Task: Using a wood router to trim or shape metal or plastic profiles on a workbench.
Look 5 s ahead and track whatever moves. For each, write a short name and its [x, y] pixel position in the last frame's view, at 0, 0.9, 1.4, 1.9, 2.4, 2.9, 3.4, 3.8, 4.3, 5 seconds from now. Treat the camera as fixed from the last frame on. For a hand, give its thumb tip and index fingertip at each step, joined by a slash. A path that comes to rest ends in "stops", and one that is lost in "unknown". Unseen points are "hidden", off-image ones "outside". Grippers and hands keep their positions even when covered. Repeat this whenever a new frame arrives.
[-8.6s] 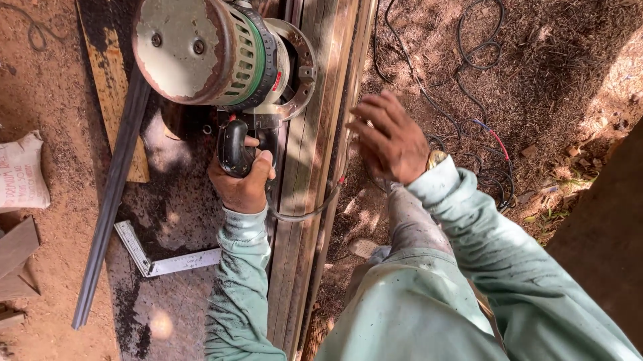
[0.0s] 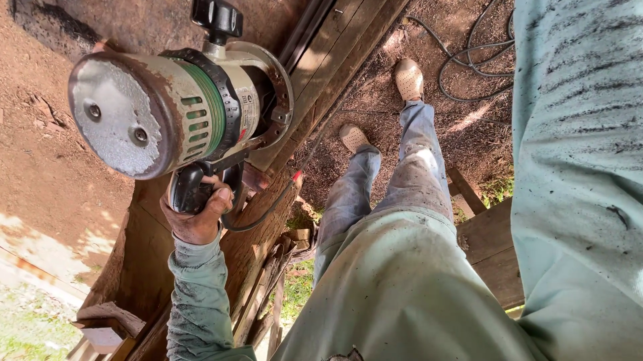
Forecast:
green and grey wood router: [191, 110] [186, 139] [184, 147] [168, 177] [93, 143] [67, 102] [63, 100] [80, 120] [101, 149] [101, 149]
long dark grooved profile strip: [306, 30] [306, 30] [306, 30] [306, 30] [306, 30] [306, 30] [306, 30] [306, 30] outside [479, 63]
left hand: [223, 193]/[210, 180] [221, 209]/[205, 197] [218, 213]/[202, 201] [205, 247]/[189, 232] [165, 206]/[136, 199] [142, 163]/[118, 139] [162, 154]/[126, 142] [184, 168]/[145, 164] [268, 222]/[250, 218] [326, 276]/[315, 256]

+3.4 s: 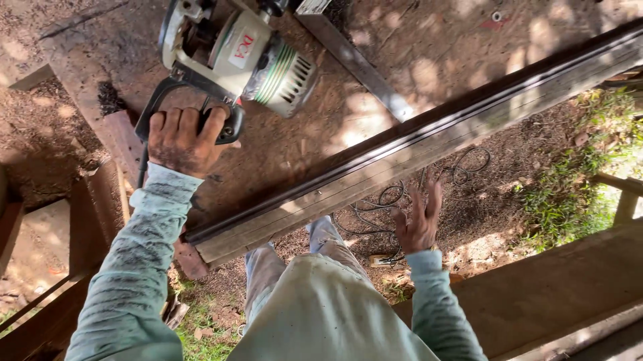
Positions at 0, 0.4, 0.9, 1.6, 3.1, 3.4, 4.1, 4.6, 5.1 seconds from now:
green and grey wood router: [236, 58] [211, 72] [200, 98] stops
long dark grooved profile strip: [442, 118] [442, 118] [452, 123] [446, 167] [400, 191] [396, 201] [379, 205] stops
left hand: [231, 135]/[220, 109] [225, 155]/[198, 133] [256, 238]/[243, 229] [279, 311]/[270, 291] [268, 319]/[256, 305] [298, 294]/[286, 283] [314, 294]/[306, 281] [312, 297]/[306, 284] [312, 302]/[304, 290]
right hand: [393, 207]/[412, 184] [399, 277]/[404, 272] [394, 248]/[396, 240] [362, 278]/[351, 255] [365, 259]/[359, 249] [386, 256]/[383, 247] [377, 250]/[373, 239] [371, 256]/[367, 243] [385, 252]/[384, 237]

